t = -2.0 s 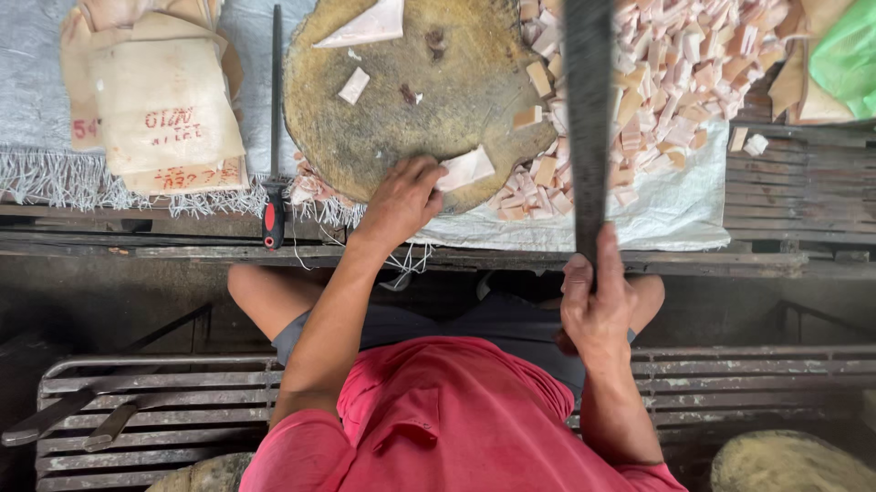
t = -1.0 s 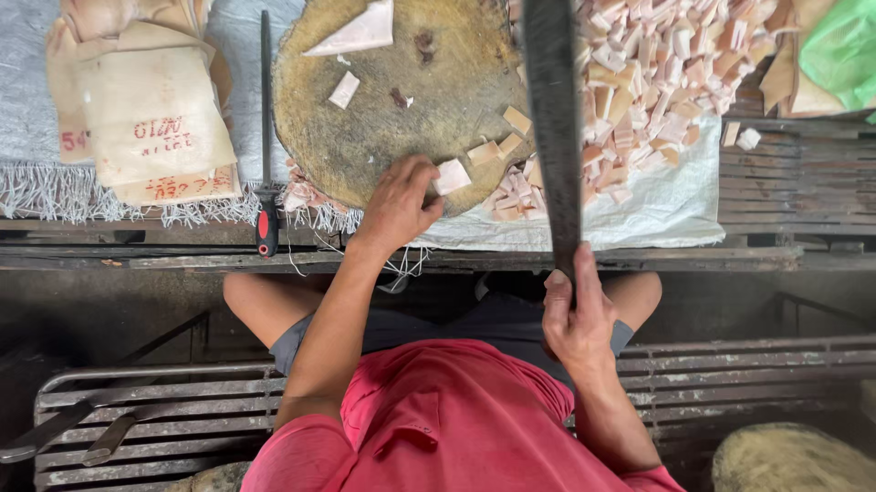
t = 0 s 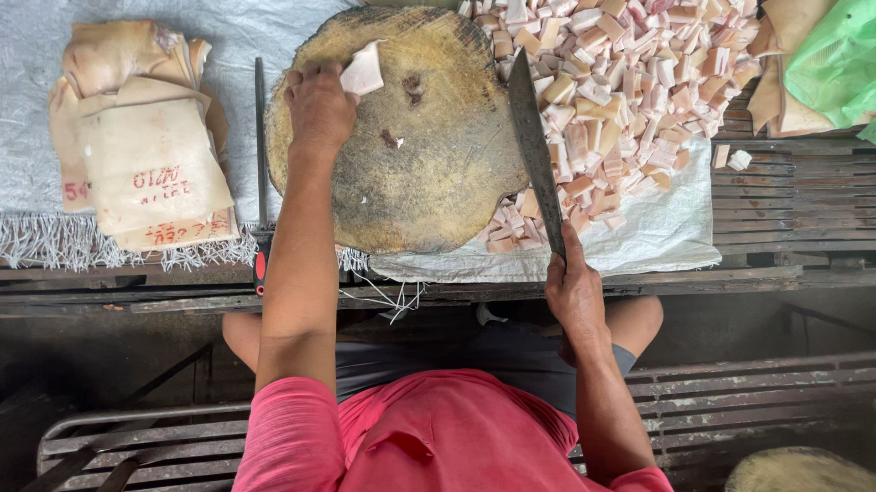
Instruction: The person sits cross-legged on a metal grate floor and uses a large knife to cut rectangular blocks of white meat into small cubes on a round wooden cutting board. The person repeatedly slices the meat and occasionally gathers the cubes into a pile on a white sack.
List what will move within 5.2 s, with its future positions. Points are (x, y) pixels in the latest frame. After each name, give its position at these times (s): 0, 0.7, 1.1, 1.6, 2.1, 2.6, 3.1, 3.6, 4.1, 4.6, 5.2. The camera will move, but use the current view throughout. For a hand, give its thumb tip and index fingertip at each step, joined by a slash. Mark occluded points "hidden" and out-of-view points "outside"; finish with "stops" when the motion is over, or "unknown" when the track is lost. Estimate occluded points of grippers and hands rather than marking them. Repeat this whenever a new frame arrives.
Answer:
large knife: (542, 184) (524, 203) (601, 178) (573, 177) (535, 182) (460, 231) (583, 152) (590, 142) (286, 175) (261, 186) (247, 171)
triangular pork skin piece: (361, 71) (462, 189) (460, 194) (458, 200) (451, 205) (432, 223) hidden hidden hidden hidden hidden
small rectangular pork skin piece: (335, 171) (335, 171) (335, 171) (335, 171) (335, 171) (335, 171) (548, 106) hidden hidden hidden hidden
large pork skin sheet: (155, 165) (155, 165) (155, 165) (155, 165) (155, 165) (155, 165) (155, 165) (155, 165) (155, 165) (130, 162) (104, 158)
left hand: (357, 100)/(340, 73) (451, 219)/(443, 184) (435, 225)/(430, 198) (439, 224)/(435, 209) (437, 225)/(431, 215) (375, 199)/(342, 164) (500, 134)/(502, 109) (526, 144)/(531, 120) (218, 190)/(174, 162) (197, 189)/(133, 155) (137, 189)/(129, 180)
right hand: (557, 259)/(570, 222) (539, 283)/(554, 245) (573, 289)/(607, 270) (560, 294)/(592, 266) (544, 297)/(568, 274) (516, 331)/(516, 289) (591, 239)/(608, 200) (583, 223)/(606, 180) (332, 239)/(325, 191) (304, 243)/(294, 198) (297, 232)/(282, 183)

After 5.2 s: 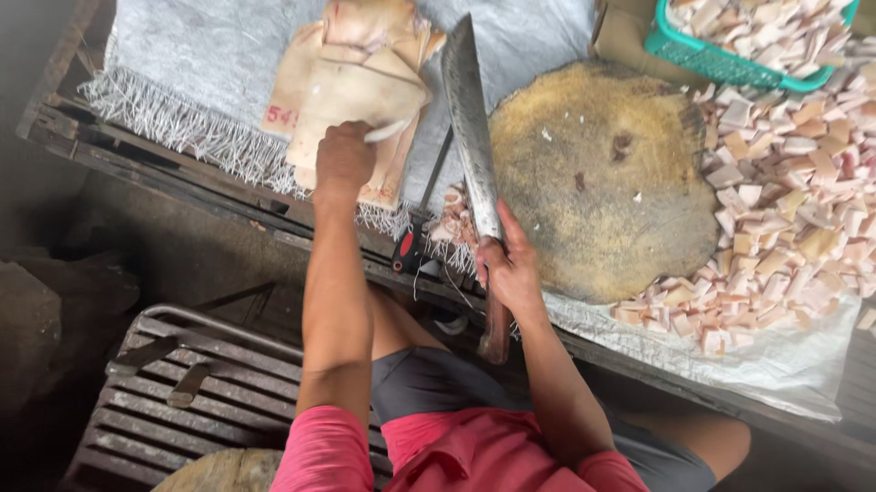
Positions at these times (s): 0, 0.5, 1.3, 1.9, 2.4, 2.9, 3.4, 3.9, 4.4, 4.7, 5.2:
large knife: (479, 178) (500, 166) (713, 314) (647, 293) (653, 314) (657, 306) (749, 306) (630, 307) (709, 347) (708, 344) (659, 292)
large pork skin sheet: (359, 109) (418, 158) (601, 252) (609, 248) (617, 243) (600, 262) (596, 268) (543, 283) (516, 201) stops
half sheet of pork skin: hidden hidden hidden hidden hidden hidden hidden (669, 301) (669, 301) (656, 292) (618, 282)
left hand: (373, 147)/(370, 136) (419, 157)/(417, 148) (575, 274)/(556, 260) (601, 293)/(590, 289) (605, 290)/(599, 282) (583, 308)/(575, 304) (576, 323)/(570, 321) (549, 316)/(548, 297) (661, 280)/(656, 213) (647, 270)/(642, 231) (596, 277)/(574, 256)
right hand: (490, 247)/(501, 200) (500, 251)/(521, 198) (680, 400)/(718, 373) (635, 392)/(664, 358) (661, 420)/(694, 392) (645, 417)/(676, 389) (705, 428)/(755, 416) (629, 401)/(652, 362) (677, 424)/(715, 393) (675, 416)/(709, 390) (645, 393)/(677, 359)

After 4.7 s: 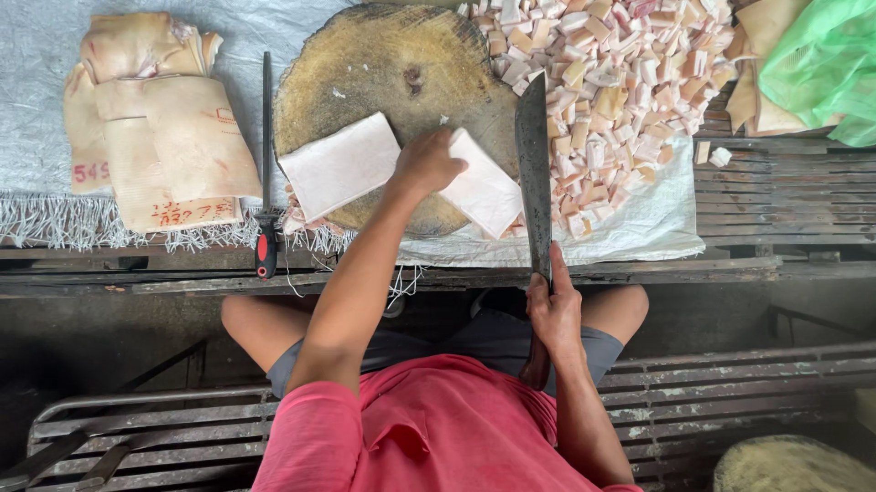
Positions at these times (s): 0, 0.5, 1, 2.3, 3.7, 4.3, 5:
large knife: (537, 205) (471, 180) (476, 178) (567, 143) (583, 182) (489, 128) (466, 166)
large pork skin sheet: (341, 165) (341, 165) (341, 165) (341, 165) (341, 165) (341, 165) (368, 161)
half sheet of pork skin: (480, 182) (431, 189) (442, 184) (442, 178) (501, 173) (438, 111) (348, 73)
left hand: (466, 165)/(450, 133) (413, 194)/(391, 184) (419, 198)/(399, 183) (431, 185)/(415, 171) (461, 190)/(508, 151) (424, 138)/(424, 94) (340, 178)/(304, 163)
right hand: (537, 280)/(556, 243) (504, 274)/(510, 231) (507, 277)/(512, 235) (559, 263)/(586, 225) (566, 252)/(594, 222) (490, 202)/(508, 156) (471, 239)/(486, 193)

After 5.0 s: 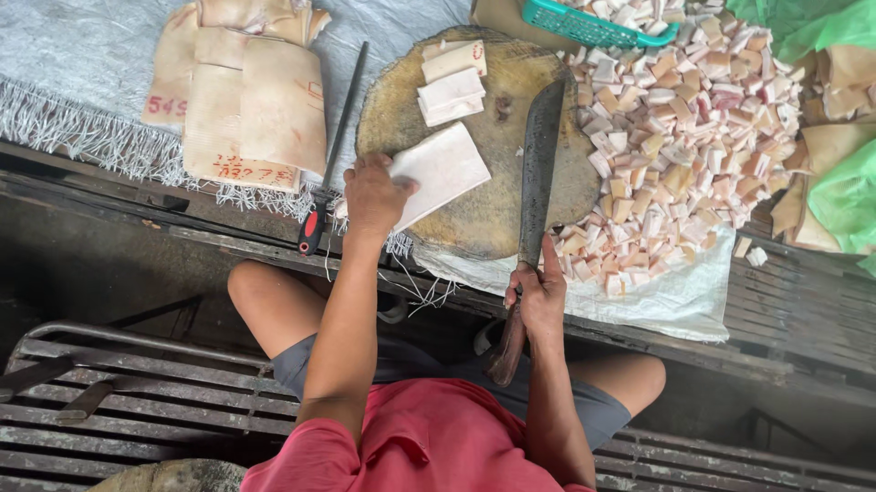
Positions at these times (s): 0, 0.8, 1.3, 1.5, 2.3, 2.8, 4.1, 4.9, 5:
large knife: (535, 205) (537, 215) (636, 231) (539, 211) (512, 219) (731, 230) (601, 247) (550, 230) (538, 235)
large pork skin sheet: (435, 175) (490, 211) (495, 212) (479, 215) (467, 226) (488, 213) (538, 208) hidden hidden
left hand: (415, 184)/(386, 162) (472, 200)/(456, 188) (473, 201)/(459, 189) (467, 200)/(453, 187) (447, 216)/(441, 203) (440, 196)/(429, 182) (496, 215)/(557, 181) (474, 126)/(476, 62) (479, 98)/(464, 47)
right hand: (523, 273)/(546, 234) (550, 306)/(562, 272) (586, 313)/(618, 291) (554, 317)/(568, 278) (533, 316)/(544, 277) (602, 322)/(656, 323) (579, 306)/(607, 280) (537, 290)/(563, 254) (528, 294)/(553, 258)

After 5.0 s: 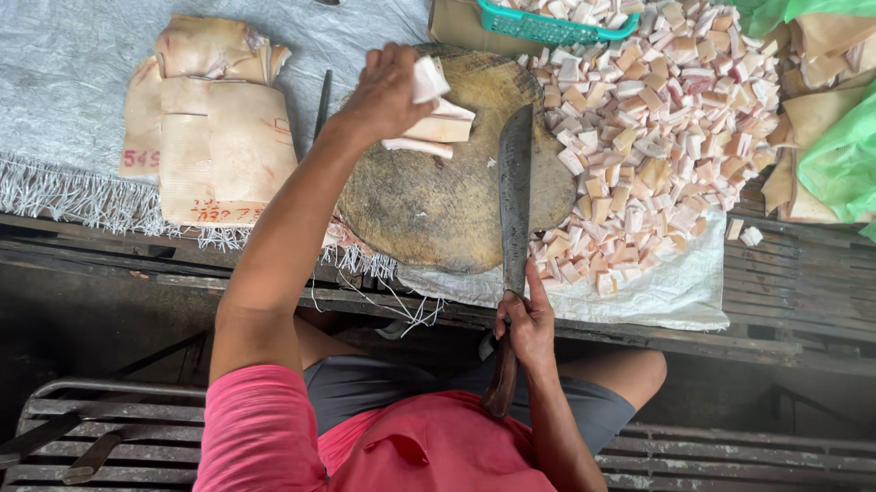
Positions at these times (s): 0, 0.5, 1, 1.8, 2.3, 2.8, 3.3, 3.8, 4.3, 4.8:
large knife: (515, 239) (547, 247) (615, 208) (544, 203) (551, 197) (526, 210) (536, 230) (547, 219) (496, 233) (493, 228)
white pork skin strip: (428, 79) (501, 217) (490, 220) (491, 224) (488, 224) (485, 221) hidden hidden hidden hidden
red-stamped pork skin strip: (418, 146) (418, 146) (418, 146) (418, 146) (418, 146) (418, 146) (459, 188) (476, 226) (476, 237) (476, 239)
left hand: (433, 110)/(412, 62) (499, 255)/(498, 194) (449, 236)/(460, 222) (455, 232)/(474, 222) (455, 230)/(473, 223) (415, 190)/(425, 165) (435, 213)/(438, 193) (452, 233)/(446, 218) (454, 232)/(451, 224) (461, 229)/(457, 224)
right hand: (510, 300)/(532, 261) (539, 319)/(563, 278) (571, 309)/(598, 285) (561, 315)/(577, 276) (561, 320)/(578, 284) (538, 326)/(554, 287) (546, 314)/(561, 279) (555, 318)/(574, 283) (527, 327)/(535, 288) (525, 327)/(532, 286)

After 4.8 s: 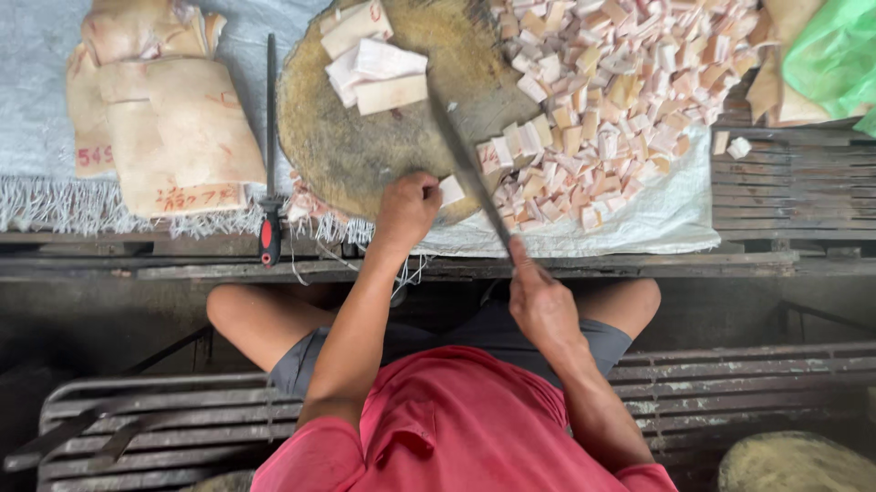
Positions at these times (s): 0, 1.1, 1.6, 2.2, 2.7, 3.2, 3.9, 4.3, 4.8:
large knife: (472, 178) (528, 154) (537, 149) (529, 156) (515, 169) (524, 144) (502, 163) (493, 163) (489, 184)
white pork skin strip: (390, 59) (390, 59) (419, 61) (469, 169) (478, 171) (476, 170) (481, 169) (483, 167) hidden
rectangular pork skin strip: (390, 93) (390, 93) (390, 93) (390, 93) (390, 93) (390, 93) (390, 93) (390, 93) (435, 108)
left hand: (439, 183)/(435, 179) (368, 64)/(377, 31) (397, 78)/(394, 50) (453, 173)/(448, 161) (456, 170)/(454, 158) (459, 166)/(455, 158) (466, 161)/(460, 157) (465, 159)/(459, 150) (405, 130)/(389, 91)
right hand: (517, 277)/(518, 234) (551, 246)/(561, 209) (556, 238)/(567, 201) (544, 254)/(559, 217) (540, 256)/(554, 220) (543, 259)/(562, 223) (535, 266)/(541, 225) (528, 271)/(532, 231) (533, 285)/(540, 245)

